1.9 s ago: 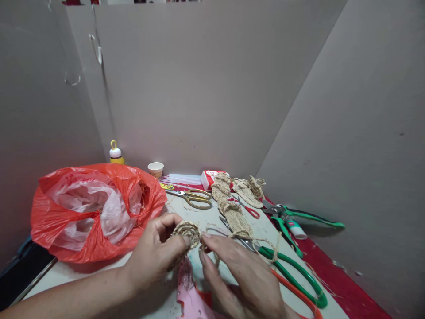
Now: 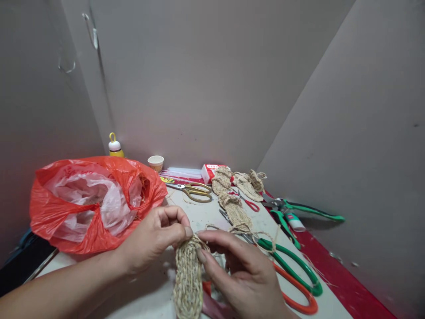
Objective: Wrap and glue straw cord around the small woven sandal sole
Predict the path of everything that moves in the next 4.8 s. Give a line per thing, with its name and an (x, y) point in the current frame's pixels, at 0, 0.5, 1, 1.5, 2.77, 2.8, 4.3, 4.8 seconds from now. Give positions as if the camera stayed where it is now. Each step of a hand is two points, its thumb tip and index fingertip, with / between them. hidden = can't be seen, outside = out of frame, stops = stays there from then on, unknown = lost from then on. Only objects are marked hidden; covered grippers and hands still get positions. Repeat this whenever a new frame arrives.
small woven straw sandal sole with trailing cord: (189, 276) (193, 273) (195, 269) (185, 273) (185, 284) (185, 284) (192, 248) (188, 244)
left hand: (192, 234)/(189, 236) (194, 223)/(191, 231) (190, 241)/(195, 239) (188, 241)/(190, 238) (193, 251)/(193, 240) (193, 251)/(193, 241) (184, 216)/(182, 202) (198, 244)/(194, 236)
right hand: (202, 249)/(197, 236) (206, 246)/(202, 238) (211, 246)/(209, 234) (209, 248)/(205, 237) (211, 253)/(202, 255) (212, 253)/(202, 255) (204, 238)/(205, 241) (201, 241)/(204, 235)

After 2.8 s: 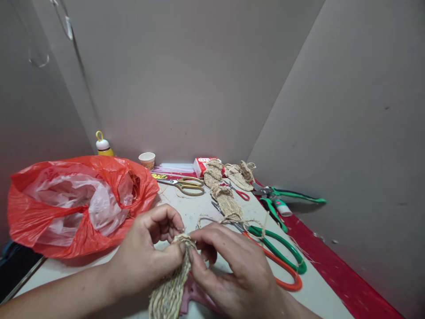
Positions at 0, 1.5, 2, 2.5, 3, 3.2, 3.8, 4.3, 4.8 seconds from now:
small woven straw sandal sole with trailing cord: (172, 279) (180, 242) (175, 239) (172, 243) (172, 240) stops
left hand: (181, 246)/(180, 235) (170, 212)/(169, 198) (184, 239)/(181, 230) (178, 238)/(181, 229) (180, 233)/(178, 230) stops
right hand: (199, 246)/(189, 249) (191, 231)/(193, 235) (187, 235)/(192, 229) (187, 235)/(194, 234) (187, 239)/(189, 232) (186, 237)/(187, 231) (184, 241)/(189, 241) (185, 239)/(189, 241) (182, 239)/(186, 239)

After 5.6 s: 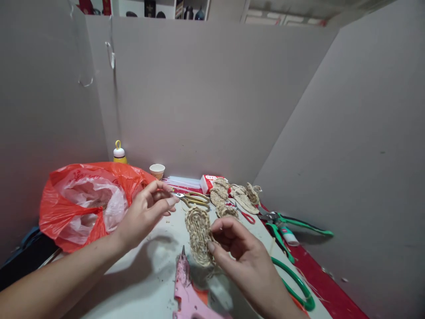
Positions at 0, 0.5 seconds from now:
small woven straw sandal sole with trailing cord: (200, 236) (189, 258)
left hand: (177, 198)/(172, 195) (191, 260)/(201, 232)
right hand: (210, 241)/(213, 236) (204, 261)/(201, 237)

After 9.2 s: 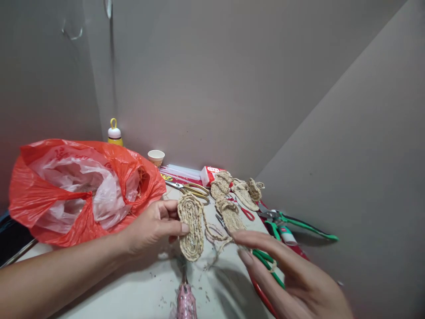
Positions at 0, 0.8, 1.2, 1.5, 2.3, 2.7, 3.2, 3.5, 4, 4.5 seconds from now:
small woven straw sandal sole with trailing cord: (191, 227) (192, 226) (188, 236) (187, 239) (189, 244) (189, 241) (189, 242) (188, 244) (191, 241) (196, 248)
left hand: (194, 231)/(193, 225) (196, 231)/(201, 219) (198, 228)/(194, 232) (201, 230)/(192, 233) (203, 237)/(196, 231) (202, 233)/(193, 229) (202, 232)/(190, 233) (202, 234)/(191, 233) (203, 228)/(190, 228) (196, 256)/(200, 222)

